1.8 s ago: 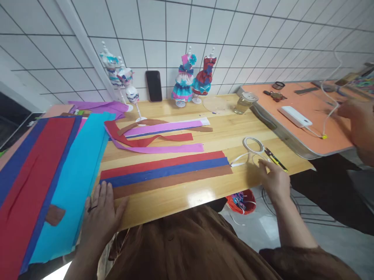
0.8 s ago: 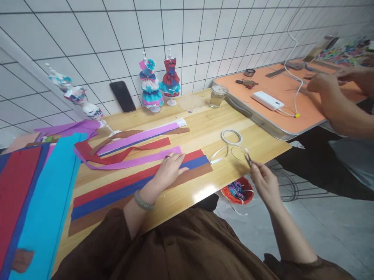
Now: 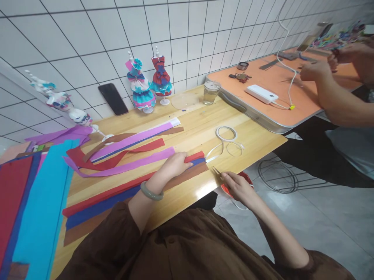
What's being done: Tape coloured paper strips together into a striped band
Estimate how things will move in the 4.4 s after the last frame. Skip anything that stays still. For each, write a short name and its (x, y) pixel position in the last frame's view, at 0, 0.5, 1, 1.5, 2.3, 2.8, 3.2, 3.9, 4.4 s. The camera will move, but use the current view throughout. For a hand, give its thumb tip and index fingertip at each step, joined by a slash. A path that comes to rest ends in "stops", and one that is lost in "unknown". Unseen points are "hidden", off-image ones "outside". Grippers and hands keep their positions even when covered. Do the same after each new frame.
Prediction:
yellow and black thread snips: (219, 174) (214, 170) (213, 172) (214, 173) (212, 172) (212, 173) (211, 173) (226, 157) (244, 136)
red, blue and brown striped paper band: (129, 194) (128, 193) (128, 193) (122, 195) (118, 197) (119, 196) (119, 197) (117, 198) (120, 192)
left hand: (193, 164)/(189, 162) (196, 168)/(189, 166) (195, 169)/(191, 166) (195, 168)/(190, 164) (199, 165)/(193, 163) (197, 167)/(194, 163) (196, 167)/(194, 162) (196, 166)/(194, 164) (188, 155)/(187, 149)
right hand: (222, 174)/(221, 181) (216, 168)/(219, 182) (215, 169)/(213, 179) (213, 167)/(210, 175) (212, 166)/(209, 174) (210, 166)/(209, 174) (211, 166)/(209, 173) (231, 157)/(229, 163) (247, 139)/(249, 139)

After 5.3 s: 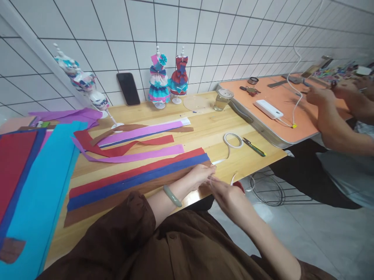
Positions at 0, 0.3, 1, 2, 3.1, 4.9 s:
yellow and black thread snips: (254, 147) (254, 147) (239, 156) (219, 167) (251, 145) hidden
white tape roll: (233, 140) (233, 140) (233, 140) (233, 140) (233, 140) (265, 117)
thin white tape backing strip: (232, 180) (201, 209) (198, 194) (202, 190) (161, 223) hidden
left hand: (219, 167)/(218, 176) (214, 171)/(211, 174) (215, 163)/(215, 168) (215, 157)/(215, 161) (169, 196)/(169, 200) unknown
right hand: (209, 191)/(209, 192) (227, 192)/(228, 195) (245, 163)/(242, 161) (221, 173)/(222, 167) (252, 148)/(256, 145) (250, 135)/(246, 129)

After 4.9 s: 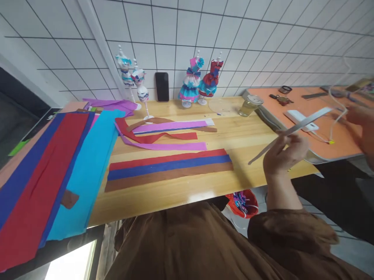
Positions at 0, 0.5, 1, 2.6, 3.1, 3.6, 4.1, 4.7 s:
white tape roll: (305, 122) (328, 111) (264, 144) hidden hidden (276, 118) (285, 108) (229, 134)
right hand: (285, 138)/(280, 133) (346, 128)/(330, 126) (256, 163)/(267, 154) unknown

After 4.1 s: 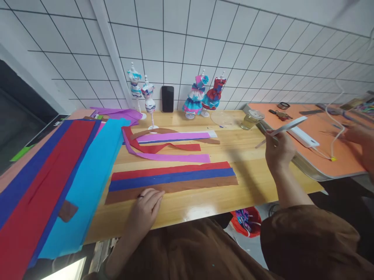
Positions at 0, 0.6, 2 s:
white tape roll: (288, 126) (233, 147) (233, 150)
red, blue and brown striped paper band: (173, 178) (173, 178) (181, 178)
left hand: (159, 199)/(165, 193) (159, 201)/(165, 195) (119, 178)/(115, 177)
right hand: (267, 136)/(269, 133) (235, 155)/(233, 151) (215, 154)/(215, 148)

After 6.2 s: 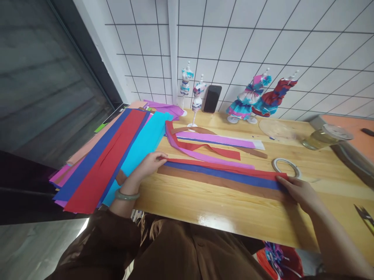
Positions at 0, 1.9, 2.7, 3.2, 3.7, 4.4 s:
pink-purple paper strip: (206, 159) hidden (184, 190) (180, 191) (168, 188) (184, 184)
left hand: (166, 161)/(169, 158) (162, 149)/(163, 141) (167, 184)/(168, 179) (134, 177)/(133, 172) (121, 178)/(119, 172) (131, 165)/(131, 161)

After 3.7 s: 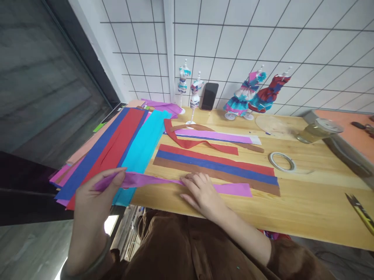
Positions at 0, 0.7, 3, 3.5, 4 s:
pink-purple paper strip: (169, 182) (185, 178) (219, 189) (213, 179) (206, 177)
left hand: (124, 173)/(121, 168) (132, 161)/(131, 158) (157, 167)/(155, 163) (156, 164)/(153, 164) (157, 164)/(153, 164)
right hand: (184, 195)/(182, 181) (225, 190)/(226, 200) unknown

